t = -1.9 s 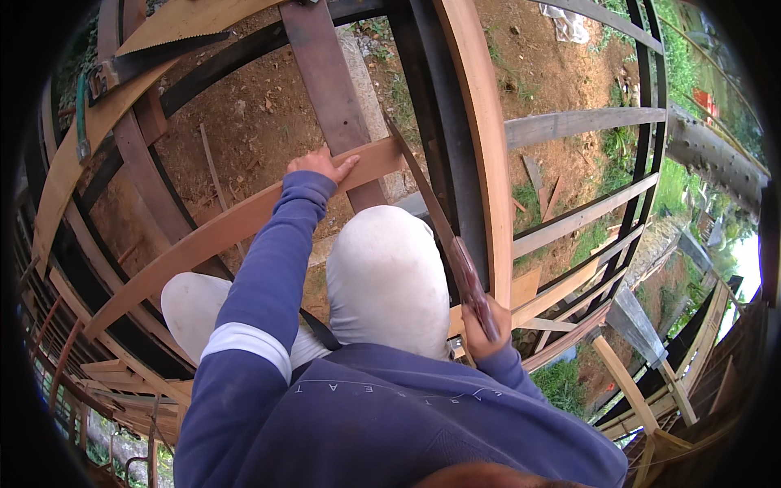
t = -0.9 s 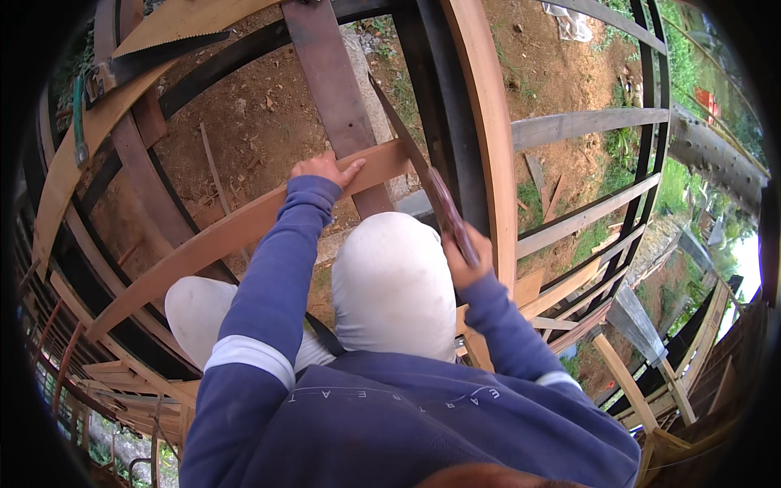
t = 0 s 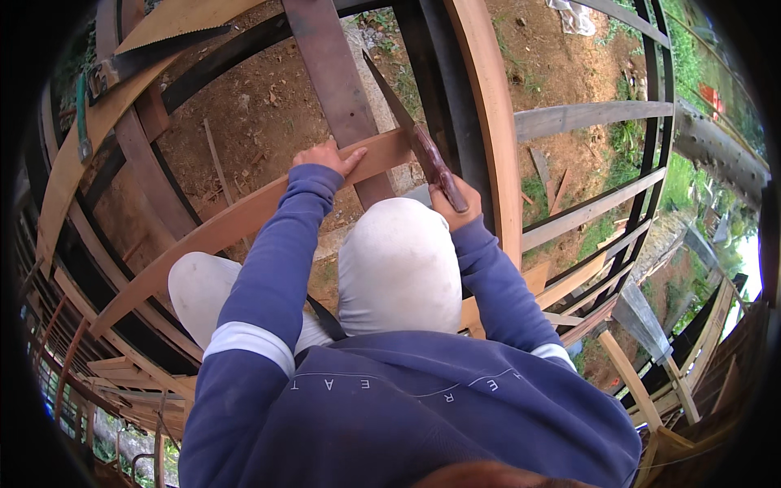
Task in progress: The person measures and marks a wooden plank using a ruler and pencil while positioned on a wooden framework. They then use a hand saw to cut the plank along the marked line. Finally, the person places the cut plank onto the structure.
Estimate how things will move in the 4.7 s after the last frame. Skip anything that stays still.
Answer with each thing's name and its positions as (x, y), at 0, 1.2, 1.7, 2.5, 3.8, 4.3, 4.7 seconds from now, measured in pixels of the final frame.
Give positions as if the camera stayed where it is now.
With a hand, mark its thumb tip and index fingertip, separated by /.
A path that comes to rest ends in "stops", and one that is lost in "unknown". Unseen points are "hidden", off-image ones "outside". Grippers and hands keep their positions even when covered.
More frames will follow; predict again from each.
hand saw with reddish-brown handle: (412, 134) (414, 130) (420, 154) (417, 149) (459, 214) (452, 200) (465, 226)
right hand: (441, 206)/(444, 206) (440, 189)/(442, 188) (450, 197)/(449, 196) (457, 213)/(453, 200) (488, 275)/(484, 251) (478, 261)/(476, 238) (498, 313)/(496, 278)

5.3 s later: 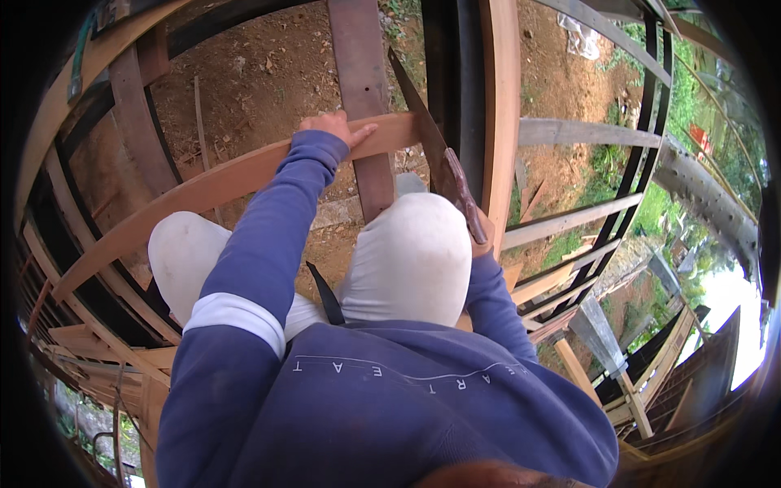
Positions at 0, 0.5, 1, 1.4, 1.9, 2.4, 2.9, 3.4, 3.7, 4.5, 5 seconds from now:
hand saw with reddish-brown handle: (437, 151) (456, 210) (461, 203) (464, 211) (443, 155) (438, 128) (455, 169) (470, 208) (455, 138) (488, 226) (358, 106)
long reddish-brown wooden plank: (232, 178) (233, 180) (231, 179) (229, 180) (228, 178) (225, 176) (225, 182) (224, 181) (223, 175) (228, 175) (178, 221)
left hand: (374, 127)/(336, 123) (372, 124)/(334, 122) (372, 129)/(335, 123) (372, 128)/(334, 126) (373, 125)/(336, 121) (373, 128)/(336, 126) (369, 128)/(331, 125) (364, 121)/(326, 119) (363, 130)/(327, 123) (358, 125)/(320, 120) (347, 124)/(328, 108)
right hand: (449, 213)/(454, 191) (468, 275)/(468, 261) (478, 271)/(477, 246) (480, 279)/(477, 264) (459, 233)/(457, 222) (442, 193)/(443, 193) (449, 229)/(448, 225) (448, 266)/(449, 266) (432, 209)/(432, 209) (455, 288)/(459, 287) (424, 192)/(429, 194)

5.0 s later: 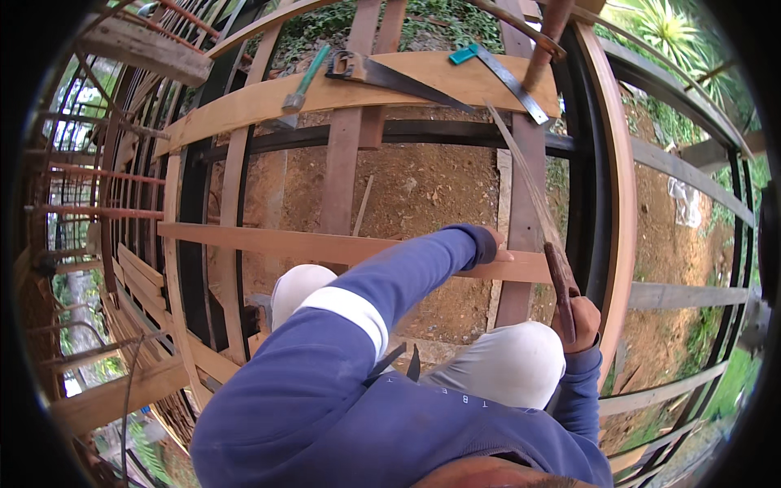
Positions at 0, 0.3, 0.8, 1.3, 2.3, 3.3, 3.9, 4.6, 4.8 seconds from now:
hand saw with reddish-brown handle: (541, 213) (384, 128) (317, 129) (320, 121) stops
long reddish-brown wooden plank: (360, 251) (183, 261) (183, 261) (183, 261) (282, 283) outside outside hidden hidden
left hand: (507, 252)/(493, 238) (407, 166)/(401, 165) (310, 184)/(308, 185) (245, 213)/(237, 215) (189, 264)/(211, 247) (76, 251)/(111, 238) (166, 320)/(212, 303) (102, 374)/(141, 360) unknown
right hand: (561, 305)/(564, 307) (451, 210)/(450, 201) (345, 182)/(340, 173) (384, 239)/(384, 214) (405, 312)/(426, 261) unknown

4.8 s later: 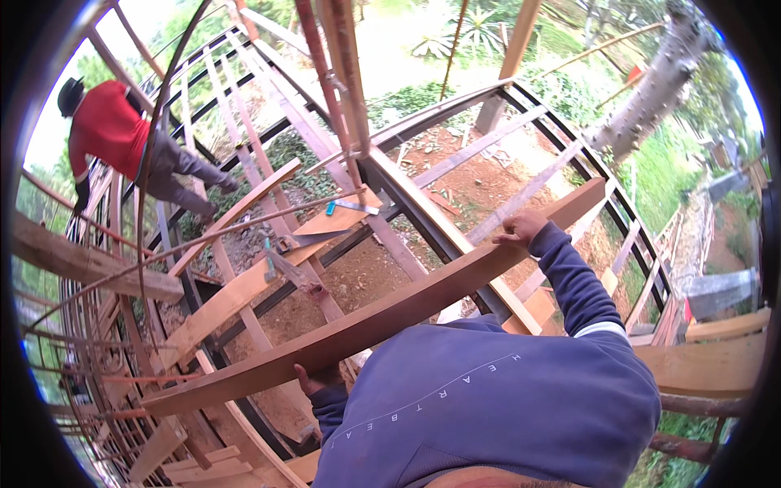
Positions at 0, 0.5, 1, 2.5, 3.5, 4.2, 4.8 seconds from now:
long reddish-brown wooden plank: (397, 309) (446, 274) (440, 269) (478, 108) (473, 174) (505, 215) (511, 224)
left hand: (292, 366)/(301, 344) (356, 324)/(348, 290) (527, 250)/(520, 235) (510, 124)/(507, 131) (442, 146)/(441, 161) (428, 140)/(429, 155) (423, 131)/(424, 147)
right hand: (495, 242)/(513, 233) (561, 224)/(560, 235) (570, 263)/(563, 276) (588, 266)/(576, 280) (564, 244)/(566, 265) (552, 239)/(549, 254) (560, 234)/(554, 254)

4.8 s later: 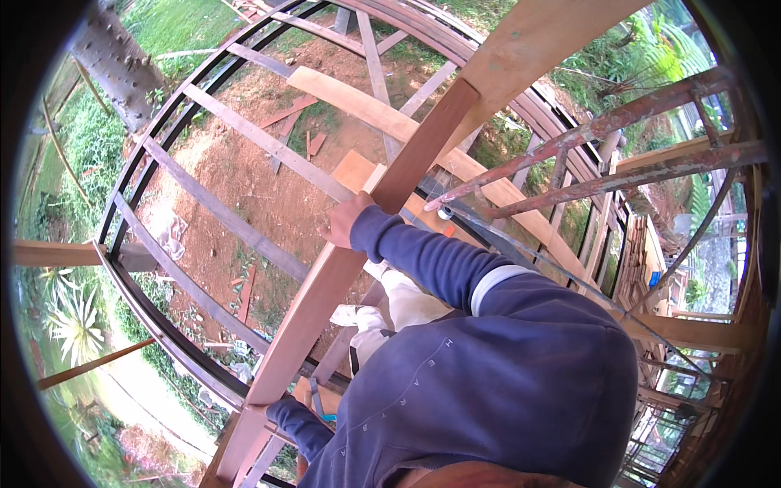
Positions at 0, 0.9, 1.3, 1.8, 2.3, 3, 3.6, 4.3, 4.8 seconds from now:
long reddish-brown wooden plank: (323, 293) (324, 307) (322, 317) (310, 336) (299, 341) (316, 330) (328, 315) (309, 352) (311, 344)
left hand: (241, 402)/(250, 387) (247, 398)/(256, 382) (257, 395)/(266, 377) (264, 384)/(290, 376) (265, 387)/(288, 373) (263, 399)/(276, 379) (248, 398)/(265, 379) (265, 403)/(290, 385) (266, 394)/(293, 382)
right hand: (324, 230)/(350, 228) (340, 242)/(363, 240) (341, 237)/(363, 232) (349, 221)/(371, 210) (347, 224)/(367, 212) (350, 230)/(371, 225) (343, 243)/(366, 238) (362, 229)/(382, 220) (360, 222)/(380, 212)

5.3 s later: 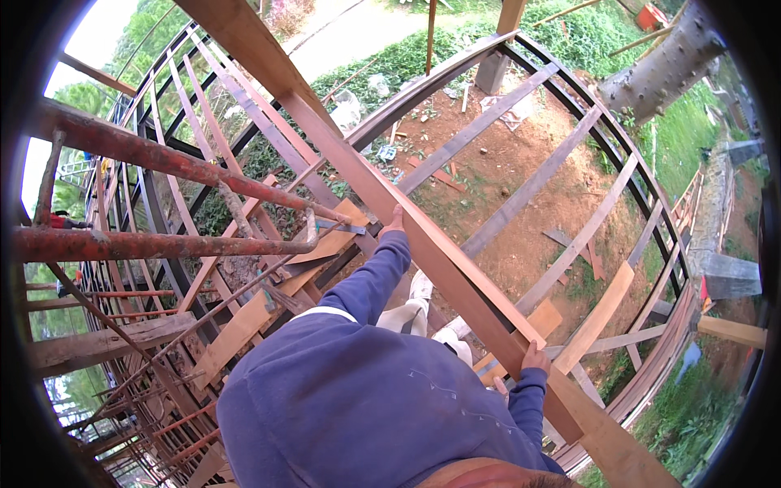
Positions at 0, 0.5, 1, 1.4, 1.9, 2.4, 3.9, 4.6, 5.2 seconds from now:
long reddish-brown wooden plank: (442, 264) (461, 302) (457, 297) (449, 302) (434, 290) (436, 284) (449, 310) (432, 284) (440, 316)
left hand: (401, 202)/(395, 230) (395, 190)/(397, 208) (391, 186)/(394, 202) (388, 187)/(391, 203) (380, 210)/(379, 223) (395, 224)/(385, 249) (375, 203)/(379, 215) (379, 209)/(379, 227) (399, 198)/(401, 217)
right hand: (535, 340)/(532, 355) (530, 340)/(526, 353) (527, 340)/(520, 356) (522, 344)/(515, 360) (525, 352)/(521, 363) (532, 357)/(529, 370) (520, 344)/(514, 360) (520, 348)/(518, 361) (492, 415)/(482, 409)

